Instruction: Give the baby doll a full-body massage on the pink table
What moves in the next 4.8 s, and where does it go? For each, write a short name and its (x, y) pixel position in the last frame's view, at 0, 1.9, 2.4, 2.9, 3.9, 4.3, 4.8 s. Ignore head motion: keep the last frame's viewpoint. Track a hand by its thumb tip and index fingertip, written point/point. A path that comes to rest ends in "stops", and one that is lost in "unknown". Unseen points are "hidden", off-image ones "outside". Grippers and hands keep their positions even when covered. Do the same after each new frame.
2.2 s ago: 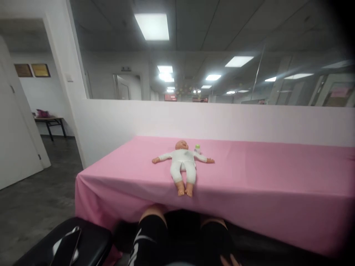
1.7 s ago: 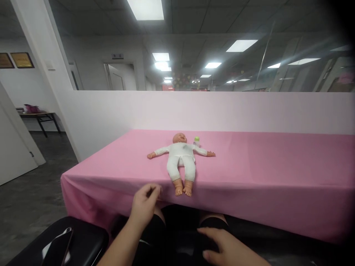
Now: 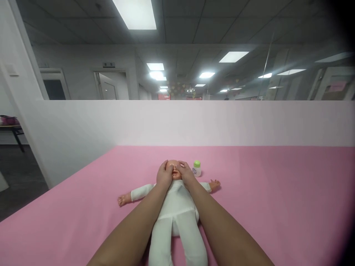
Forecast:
baby doll in white outfit: (177, 205) (180, 213) (180, 219) stops
right hand: (176, 165)/(179, 161) (176, 170)/(178, 166) (179, 170)/(181, 167) (182, 168)/(181, 165) (179, 170)/(181, 167) (182, 169)/(180, 165) (182, 171)/(181, 166)

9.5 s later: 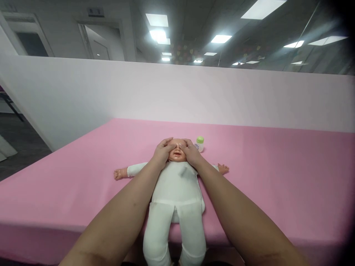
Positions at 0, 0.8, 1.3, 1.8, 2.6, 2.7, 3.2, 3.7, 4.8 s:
baby doll in white outfit: (176, 188) (177, 189) (177, 189) (177, 189) (177, 189) (176, 189) (176, 188) (176, 188) (174, 195)
left hand: (176, 145)/(173, 138) (176, 144)/(173, 138) (176, 144)/(173, 139) (175, 142)/(173, 139) (177, 144)/(173, 139) (177, 144)/(173, 140) (172, 142)/(173, 139) (177, 145)/(172, 139) (172, 154)/(169, 140)

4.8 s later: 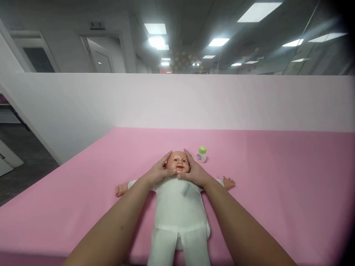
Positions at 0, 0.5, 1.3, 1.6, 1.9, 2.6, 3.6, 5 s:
baby doll in white outfit: (179, 214) (179, 214) (179, 202) (179, 203) (180, 203) (181, 203) (179, 196) (179, 196)
left hand: (175, 169)/(172, 153) (178, 171)/(170, 152) (172, 159)/(168, 152) (178, 164)/(168, 152) (177, 163)/(170, 153) (173, 158)/(172, 154) (177, 159)/(175, 153) (171, 155)/(173, 152)
right hand: (179, 177)/(187, 149) (180, 173)/(186, 150) (186, 156)/(184, 149) (180, 163)/(182, 152) (181, 163)/(183, 152) (188, 156)/(184, 152) (185, 158)/(185, 152) unknown

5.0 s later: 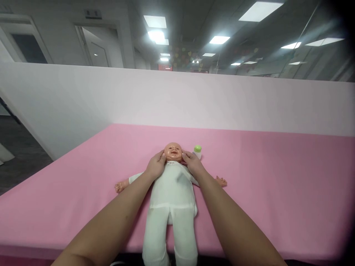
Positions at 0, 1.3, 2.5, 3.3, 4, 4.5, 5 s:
baby doll in white outfit: (172, 192) (172, 191) (172, 191) (172, 191) (173, 192) (179, 197) (179, 197)
left hand: (167, 153)/(169, 150) (166, 153)/(168, 151) (167, 153)/(167, 151) (171, 158)/(168, 152) (168, 151)/(166, 145) (189, 136)/(194, 145) (187, 134)/(192, 140)

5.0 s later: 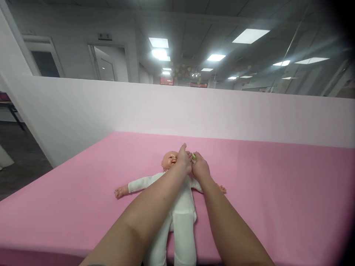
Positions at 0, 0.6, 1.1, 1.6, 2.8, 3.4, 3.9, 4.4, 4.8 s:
left hand: (186, 142)/(191, 148) (156, 156)/(165, 154) (153, 154)/(165, 151) (159, 156)/(170, 154) (150, 157)/(168, 154) (156, 157)/(173, 155) (144, 154)/(160, 150) (161, 157)/(175, 156) (150, 154)/(161, 151)
right hand: (193, 160)/(194, 152) (179, 164)/(180, 152) (160, 183)/(160, 165) (158, 189)/(157, 168) (165, 182)/(164, 168) (161, 186)/(159, 168) (161, 187)/(159, 172) (159, 188)/(161, 167) (158, 188)/(156, 169)

